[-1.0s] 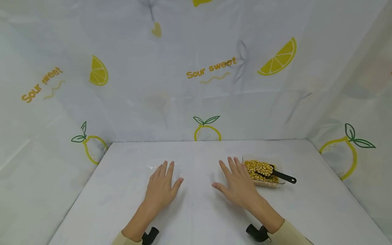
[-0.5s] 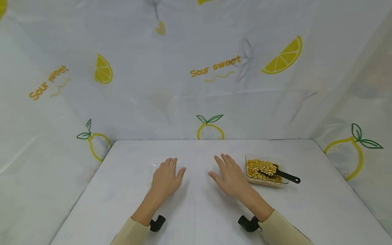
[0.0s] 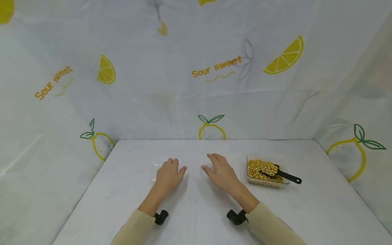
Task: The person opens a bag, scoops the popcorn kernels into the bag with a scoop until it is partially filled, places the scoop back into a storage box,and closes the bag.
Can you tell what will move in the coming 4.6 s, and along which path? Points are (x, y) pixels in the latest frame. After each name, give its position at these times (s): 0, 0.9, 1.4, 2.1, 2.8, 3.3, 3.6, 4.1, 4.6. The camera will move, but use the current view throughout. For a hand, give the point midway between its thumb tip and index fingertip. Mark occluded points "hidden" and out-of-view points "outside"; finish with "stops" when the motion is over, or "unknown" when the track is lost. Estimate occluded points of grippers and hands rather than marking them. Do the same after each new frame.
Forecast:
clear plastic zip bag: (162, 169) (163, 170) (163, 171) (165, 171) (166, 170) (168, 169) (170, 168) (175, 168) (182, 171)
left hand: (185, 168) (188, 172) (185, 173) (184, 175) (185, 176) (186, 176) (189, 175) (194, 176) (196, 173)
right hand: (210, 162) (205, 161) (203, 162) (197, 163) (189, 168) (189, 171) (191, 171) (194, 170) (197, 169)

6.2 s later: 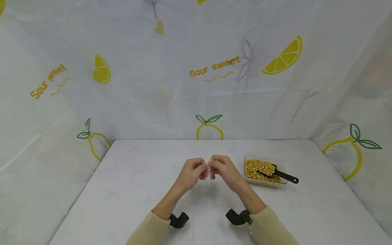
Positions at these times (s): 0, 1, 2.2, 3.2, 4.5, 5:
left hand: (212, 170) (214, 168) (212, 168) (207, 167) (225, 166) (223, 165)
right hand: (214, 167) (219, 165) (221, 165) (228, 165) (223, 169) (226, 168)

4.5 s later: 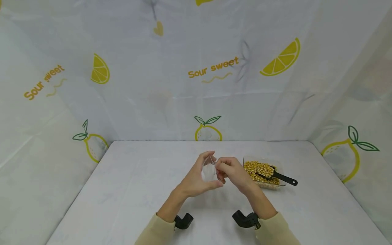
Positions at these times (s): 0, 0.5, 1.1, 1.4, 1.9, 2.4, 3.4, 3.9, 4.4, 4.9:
right hand: (222, 170) (224, 170) (225, 169) (224, 170) (224, 170) (225, 170) (235, 176) (248, 176) (263, 172) (279, 170)

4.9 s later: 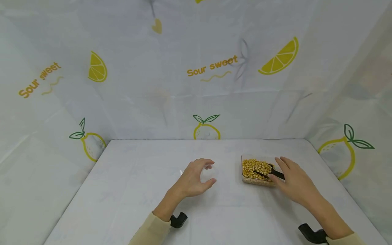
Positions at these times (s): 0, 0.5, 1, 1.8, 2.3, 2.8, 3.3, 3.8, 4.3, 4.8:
black plastic scoop: (270, 171) (270, 172) (270, 171) (272, 170) (275, 170) (276, 170) (272, 166) (266, 164) (259, 163) (251, 165)
scoopful of popcorn kernels: hidden (264, 169) (264, 169) (266, 169) (268, 169) (267, 167) (263, 164) (256, 161) (250, 162) (242, 164)
right hand: (277, 168) (279, 174) (279, 174) (283, 172) (286, 172) (286, 172) (282, 168) (275, 166) (269, 165) (261, 166)

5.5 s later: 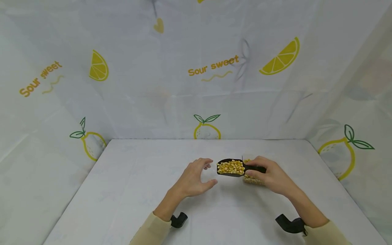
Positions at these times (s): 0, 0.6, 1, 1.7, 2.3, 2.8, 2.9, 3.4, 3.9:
black plastic scoop: (241, 167) (235, 170) (232, 170) (228, 171) stops
scoopful of popcorn kernels: (231, 167) (226, 170) (223, 172) (220, 174) (219, 175) (215, 177) (195, 199) stops
right hand: (250, 170) (244, 172) (241, 172) (238, 173) (237, 173) (237, 172) (236, 172) (234, 174) (238, 172)

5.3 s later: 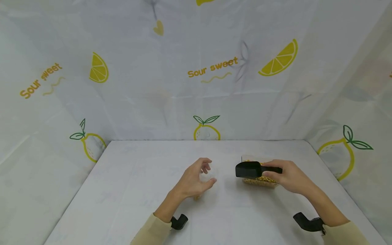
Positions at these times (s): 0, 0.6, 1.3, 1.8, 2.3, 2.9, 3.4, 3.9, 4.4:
black plastic scoop: (258, 169) (273, 168) (282, 169) (278, 169) (275, 171) (270, 171) (270, 171) (268, 170) (265, 171)
right hand: (268, 171) (282, 170) (293, 171) (289, 171) (285, 173) (280, 173) (279, 172) (278, 172) (273, 173)

